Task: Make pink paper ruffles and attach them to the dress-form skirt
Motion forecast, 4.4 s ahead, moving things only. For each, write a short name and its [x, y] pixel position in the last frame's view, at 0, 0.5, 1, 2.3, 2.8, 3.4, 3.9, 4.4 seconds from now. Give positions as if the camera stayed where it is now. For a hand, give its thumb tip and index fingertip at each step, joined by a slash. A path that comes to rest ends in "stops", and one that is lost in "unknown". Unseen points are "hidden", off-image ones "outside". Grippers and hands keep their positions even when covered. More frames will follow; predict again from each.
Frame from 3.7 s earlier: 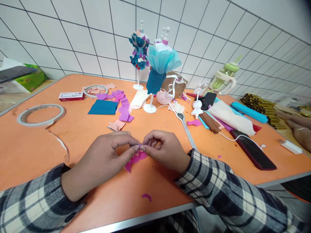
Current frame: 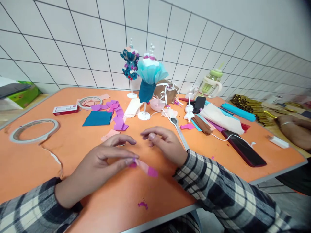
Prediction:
pink and magenta paper ruffle: [144, 168] [145, 197] [146, 190] [134, 173] [136, 158] [139, 156] [137, 154] [135, 154]
left hand: [133, 158]/[139, 161] [135, 176]/[137, 143] [137, 170]/[134, 133] [141, 160]/[139, 158] [132, 149]/[132, 151] [138, 150]/[134, 145] [135, 148]/[132, 146] [135, 148]/[134, 145]
right hand: [146, 139]/[138, 137] [137, 185]/[138, 181] [136, 182]/[139, 178] [137, 155]/[141, 157] [147, 142]/[136, 130] [132, 156]/[137, 147] [137, 145]/[140, 144] [137, 146]/[137, 138]

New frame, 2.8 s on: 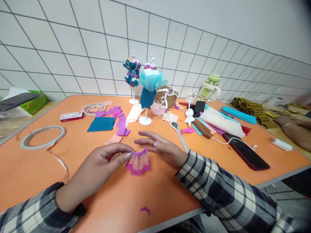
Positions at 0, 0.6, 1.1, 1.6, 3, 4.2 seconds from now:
pink and magenta paper ruffle: [138, 162] [142, 160] [140, 158] [138, 158] [145, 148] [148, 113]
left hand: [135, 153]/[135, 156] [141, 154]/[136, 149] [138, 152]/[134, 150] [137, 152]/[137, 149] [135, 139]/[135, 134] [140, 71]/[160, 102]
right hand: [149, 147]/[139, 135] [135, 160]/[140, 151] [140, 149]/[142, 148] [140, 151]/[140, 142] [147, 144]/[146, 144] [151, 95]/[147, 101]

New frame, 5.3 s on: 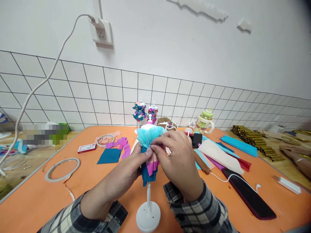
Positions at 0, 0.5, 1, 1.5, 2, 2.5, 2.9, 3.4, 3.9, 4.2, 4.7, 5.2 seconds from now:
pink and magenta paper ruffle: [152, 162] [150, 166] [148, 159] [149, 165] [145, 161] [144, 157] [143, 157] [143, 160] [144, 164] [140, 157] [142, 157] [142, 161]
dress form with turquoise and teal paper skirt: [149, 153] [147, 153] [146, 147] [148, 149] [144, 148] [142, 146] [142, 147] [142, 147] [145, 148] [141, 147] stops
left hand: [153, 150]/[147, 158] [152, 150]/[154, 152] unknown
right hand: [154, 144]/[151, 148] [155, 148]/[159, 147] [154, 146]/[153, 144] [153, 148]/[157, 151] [153, 148]/[154, 148] [154, 148]/[155, 140] [150, 146]/[146, 143] [152, 145]/[149, 148] [154, 146]/[156, 145] [158, 144]/[160, 143] [151, 147]/[158, 148] [149, 147]/[154, 147]

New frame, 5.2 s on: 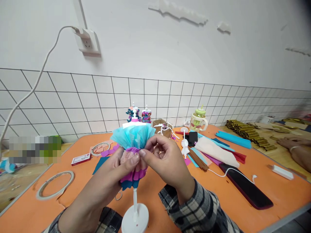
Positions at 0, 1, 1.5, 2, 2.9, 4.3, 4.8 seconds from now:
pink and magenta paper ruffle: [134, 166] [135, 160] [132, 166] [133, 166] [128, 160] [131, 154] [129, 158]
dress form with turquoise and teal paper skirt: [134, 152] [128, 148] [129, 152] [130, 153] [131, 151] [129, 146] [128, 147]
left hand: [139, 152]/[136, 158] [136, 149]/[131, 144] [135, 151]/[133, 144] [136, 151]/[133, 141] [141, 160]/[140, 153] [126, 142]/[137, 139] [125, 150]/[131, 148]
right hand: [140, 152]/[146, 151] [140, 148]/[141, 146] [136, 153]/[137, 154] [134, 152]/[142, 147] [141, 150]/[149, 149] [140, 151]/[147, 152] [137, 151]/[149, 146]

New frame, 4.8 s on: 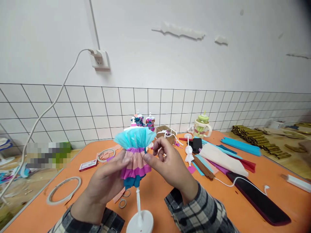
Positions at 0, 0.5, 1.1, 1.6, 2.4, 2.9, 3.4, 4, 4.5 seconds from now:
pink and magenta paper ruffle: [136, 163] [134, 161] [129, 159] [127, 158] [127, 159] [127, 160] [128, 160] [125, 158] [129, 152]
dress form with turquoise and teal paper skirt: [135, 153] [133, 153] [125, 153] [124, 151] [124, 150] [125, 149] [125, 150] [122, 149] [126, 146]
left hand: [132, 156]/[137, 154] [132, 156]/[135, 157] [132, 153]/[135, 155] [131, 150]/[133, 154] [131, 150]/[133, 151] [133, 153]/[133, 149] [131, 153]/[132, 152] [127, 151]/[127, 146] [126, 148]/[129, 143]
right hand: [143, 157]/[154, 152] [138, 166]/[150, 151] [146, 150]/[144, 154] [138, 158]/[136, 157] [140, 158]/[138, 158] [138, 158]/[142, 151] [139, 157]/[137, 158] [136, 161]/[136, 157] [146, 153]/[143, 153]

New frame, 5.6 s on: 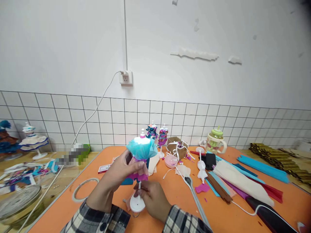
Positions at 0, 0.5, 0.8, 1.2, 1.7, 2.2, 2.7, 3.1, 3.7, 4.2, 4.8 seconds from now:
pink and magenta paper ruffle: [140, 172] [142, 173] [146, 171] [145, 176] [147, 177] [148, 178] [147, 177] [146, 175] [147, 173] [149, 171] [162, 159]
dress form with turquoise and teal paper skirt: [141, 163] [143, 166] [146, 166] [148, 170] [149, 171] [151, 170] [150, 169] [149, 168] [147, 167] [149, 164] [161, 153]
left hand: [144, 165]/[144, 156] [145, 167]/[144, 158] [143, 167]/[145, 153] [146, 167]/[145, 152] [147, 168]/[148, 157] [150, 170]/[150, 158] [147, 169]/[148, 150] [147, 168]/[147, 150] [147, 166]/[145, 150] [147, 163]/[143, 148] [149, 167]/[149, 165]
right hand: [139, 193]/[132, 194] [141, 194]/[136, 196] [147, 191]/[141, 193] [151, 190]/[146, 188] [152, 173]/[154, 171] [154, 168]/[156, 168] [152, 171]/[152, 167] [153, 171]/[153, 167] [158, 170]/[154, 163] [147, 185]/[144, 189] [158, 175]/[153, 173]

